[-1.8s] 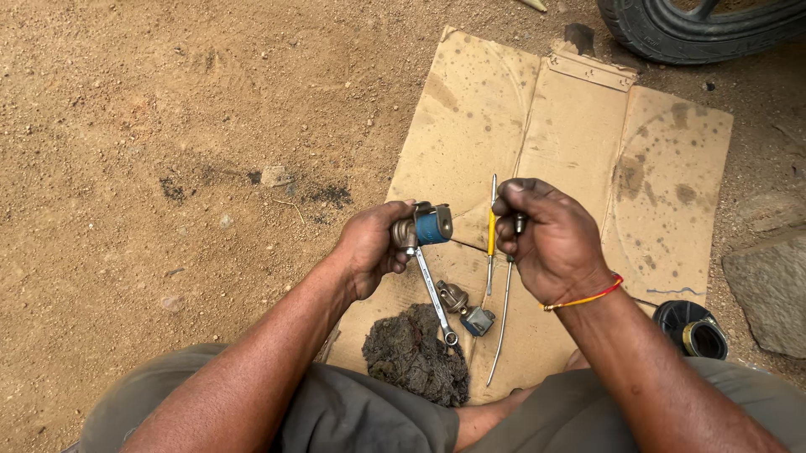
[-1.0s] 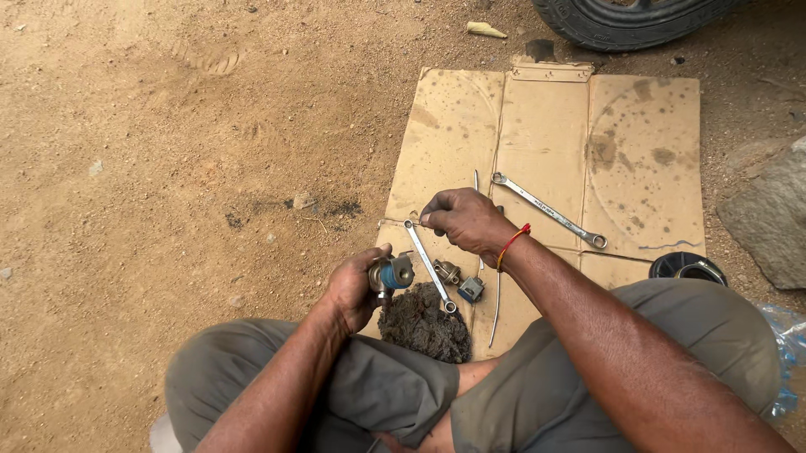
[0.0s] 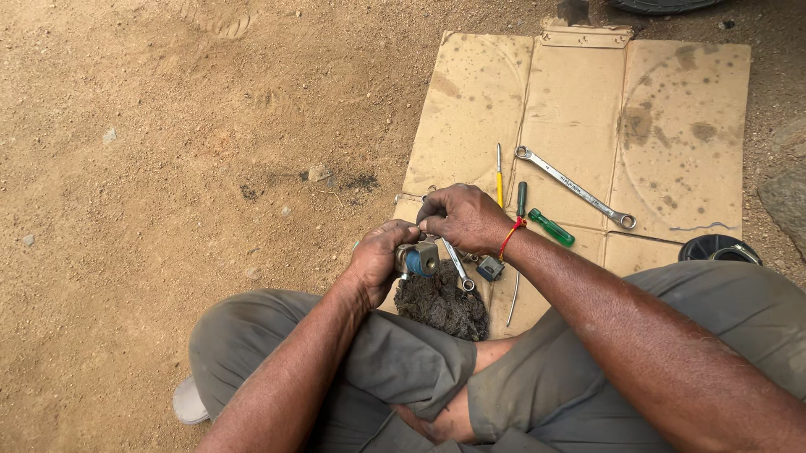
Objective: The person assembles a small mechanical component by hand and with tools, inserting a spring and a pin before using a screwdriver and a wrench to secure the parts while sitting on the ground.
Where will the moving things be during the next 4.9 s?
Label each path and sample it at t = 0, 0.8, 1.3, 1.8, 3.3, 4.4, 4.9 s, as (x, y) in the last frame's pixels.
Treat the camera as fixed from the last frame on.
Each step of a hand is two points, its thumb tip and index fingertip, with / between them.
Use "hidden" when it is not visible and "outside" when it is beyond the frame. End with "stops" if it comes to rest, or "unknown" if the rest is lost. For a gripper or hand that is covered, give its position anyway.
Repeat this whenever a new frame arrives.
blue solenoid valve with metal bracket: (417, 259) (417, 260) (414, 256) (418, 259) (350, 185) (346, 179) (348, 177)
second blue solenoid valve with brass body: (485, 266) (485, 266) (485, 266) (485, 266) (493, 281) (464, 262) (464, 262)
dark greasy rag: (441, 302) (441, 302) (441, 302) (441, 302) (441, 302) (447, 320) (453, 310)
left hand: (413, 229)/(416, 231) (410, 229)/(418, 233) (409, 228)/(414, 229) (413, 231)/(419, 234) (325, 171)/(342, 171) stops
right hand: (425, 227)/(426, 223) (424, 230)/(427, 224) (427, 228)/(426, 221) (434, 215)/(426, 209) (467, 250)/(471, 252) (434, 302)/(431, 289) (446, 296)/(455, 299)

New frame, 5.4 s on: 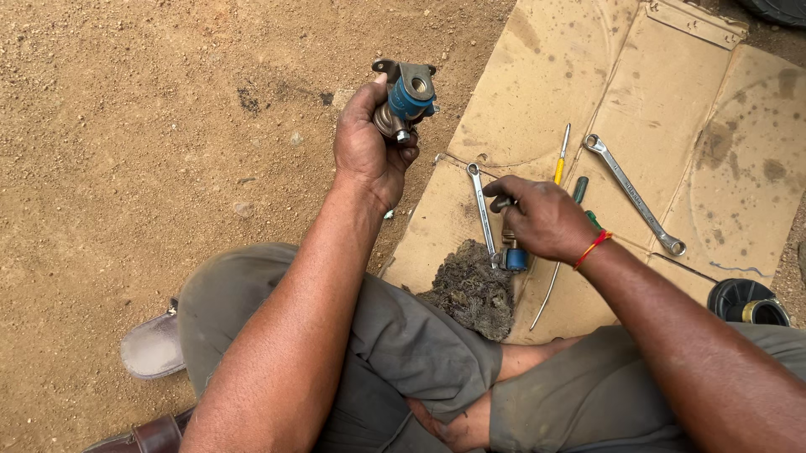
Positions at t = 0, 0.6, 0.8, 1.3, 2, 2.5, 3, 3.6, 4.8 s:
blue solenoid valve with metal bracket: (407, 101) (400, 102) (403, 96) (376, 87) (299, 48) (294, 48) (291, 39) (409, 134) (496, 235)
small threaded metal fitting: hidden hidden hidden hidden hidden hidden hidden (511, 133) (522, 192)
short silver ring wrench: (484, 215) (524, 213) (583, 184) stops
left hand: (381, 79)/(397, 89) (375, 77)/(388, 91) (377, 75)/(390, 84) (355, 60)/(396, 74) (268, 31)/(307, 30) (255, 29)/(288, 32) (251, 24)/(284, 26) (396, 86)/(410, 79) (509, 172)/(512, 185)
right hand: (502, 213)/(489, 199) (524, 213)/(528, 203) (500, 205)/(507, 192) (489, 179)/(496, 170) (452, 191)/(441, 188) (352, 144)/(363, 137) (352, 159)/(373, 156) (527, 144)/(512, 139) (536, 198)/(527, 185)

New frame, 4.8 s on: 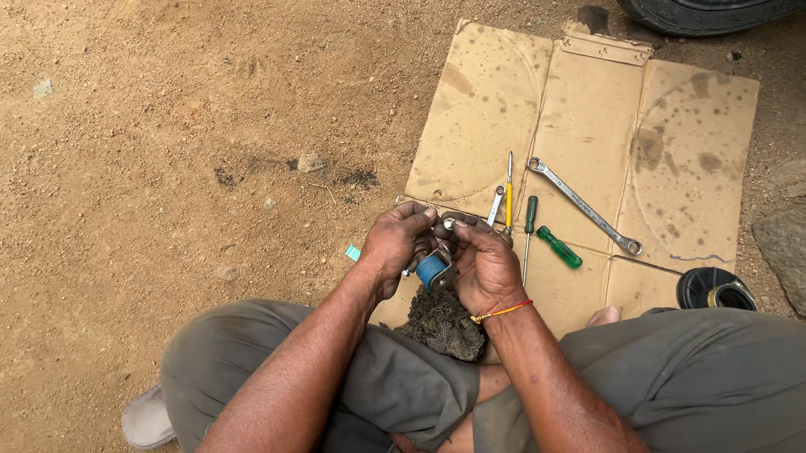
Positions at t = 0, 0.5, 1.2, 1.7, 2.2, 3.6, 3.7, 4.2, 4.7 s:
blue solenoid valve with metal bracket: (432, 266) (437, 267) (434, 267) (436, 267) (433, 272) (430, 276) (430, 279) (427, 283) (424, 295)
small threaded metal fitting: (448, 224) (449, 224) (450, 224) (452, 222) (459, 238) hidden hidden (453, 247) (451, 250)
left hand: (433, 209)/(439, 219) (447, 217)/(441, 220) (438, 210)/(442, 219) (427, 199)/(431, 223) (427, 200)/(426, 229) (430, 209)/(424, 236) (431, 211)/(428, 236) (435, 231)/(428, 222) (442, 246)/(449, 236)
right hand: (461, 227)/(452, 218) (460, 227)/(454, 215) (460, 229)/(449, 216) (466, 227)/(452, 213) (469, 226)/(463, 227) (465, 222)/(461, 237) (468, 219)/(464, 235) (497, 207)/(452, 217) (492, 204)/(452, 214)

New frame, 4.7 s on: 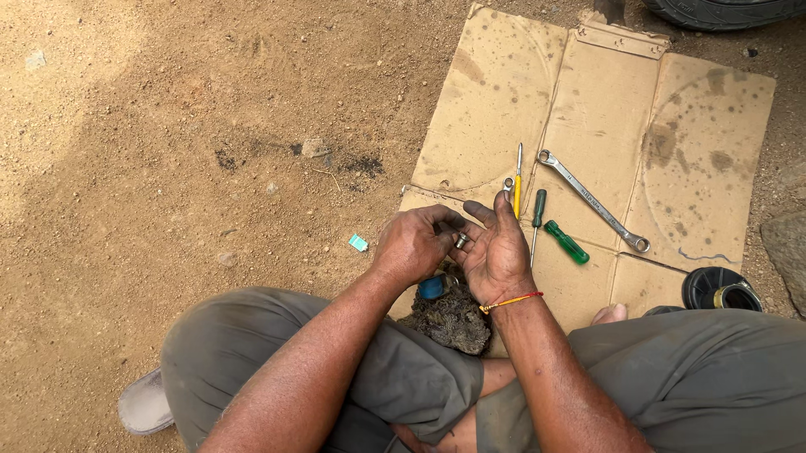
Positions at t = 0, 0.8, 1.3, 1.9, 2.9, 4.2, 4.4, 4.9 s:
blue solenoid valve with metal bracket: (432, 286) (431, 290) (433, 284) (435, 271) (436, 260) (381, 192) (387, 191) (430, 256)
small threaded metal fitting: (461, 240) (463, 244) (457, 240) (458, 231) (449, 226) (428, 197) (433, 194) (474, 196)
left hand: (453, 237)/(459, 226) (450, 243)/(464, 234) (454, 233)/(451, 228) (441, 204)/(438, 225) (437, 204)/(434, 220) (343, 149)/(354, 153) (348, 147)/(359, 151) (451, 197)/(454, 182)
right hand: (506, 195)/(463, 204) (498, 198)/(457, 210) (478, 208)/(456, 209) (467, 212)/(457, 221) (453, 228)/(449, 217) (425, 200)/(424, 184) (429, 196)/(431, 180) (484, 202)/(477, 193)

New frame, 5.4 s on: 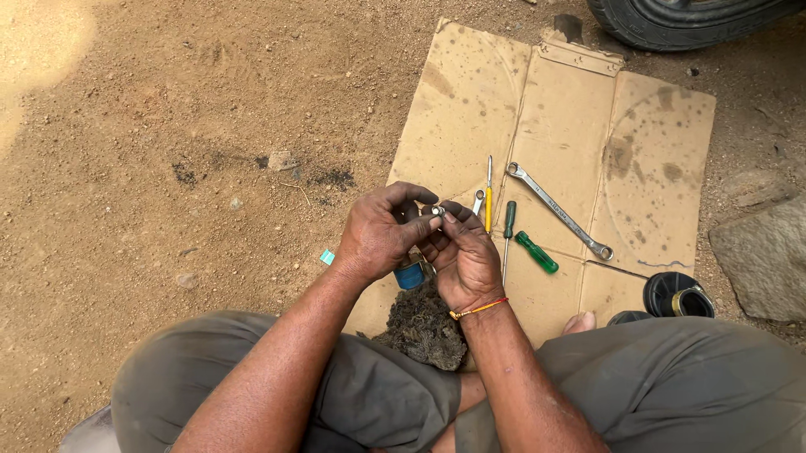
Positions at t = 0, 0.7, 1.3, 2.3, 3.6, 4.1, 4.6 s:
blue solenoid valve with metal bracket: (409, 273) (411, 278) (427, 270) (419, 223) (423, 228) stops
small threaded metal fitting: (437, 211) (435, 214) (465, 175) (454, 220) (451, 222) (450, 224) (446, 226)
left hand: (437, 223)/(431, 202) (430, 217)/(424, 203) (413, 219)/(419, 249) (396, 195)/(407, 216) stops
right hand: (449, 217)/(445, 205) (446, 219)/(441, 209) (475, 185)/(481, 177) (466, 223)/(467, 209) (463, 222)/(458, 212) (460, 225)/(457, 214) (450, 231)/(451, 219)

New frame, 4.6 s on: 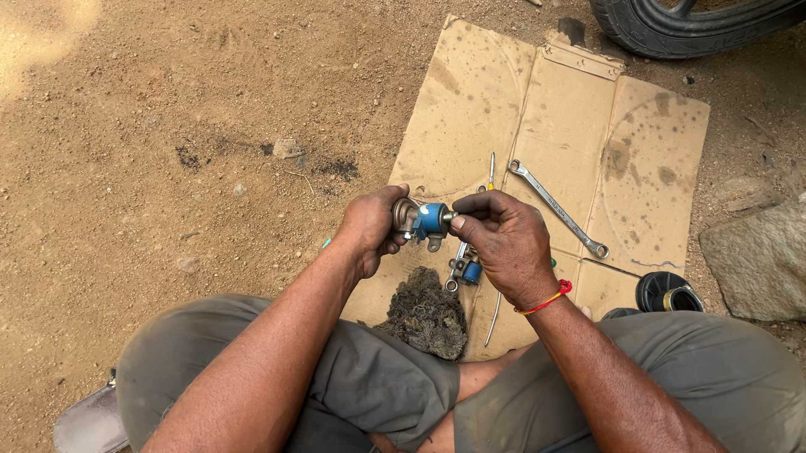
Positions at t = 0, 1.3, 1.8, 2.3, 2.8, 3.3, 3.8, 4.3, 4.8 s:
blue solenoid valve with metal bracket: (426, 220) (430, 220) (435, 220) (429, 214) (426, 219) (422, 226) (406, 230) (403, 232) (399, 226)
left hand: (403, 187)/(409, 209) (427, 191)/(409, 211) (432, 202)/(419, 199) (422, 192)/(410, 194) (420, 200)/(408, 195) (411, 209)/(398, 200) (399, 213)/(386, 203) (411, 256)/(399, 226) (413, 250)/(391, 219)
right hand: (454, 221)/(455, 210) (451, 224)/(452, 214) (459, 207)/(445, 204) (447, 220)/(458, 211) (446, 203)/(442, 236) (437, 216)/(445, 227) (429, 219)/(424, 249) (417, 219)/(418, 237) (413, 220)/(427, 226)

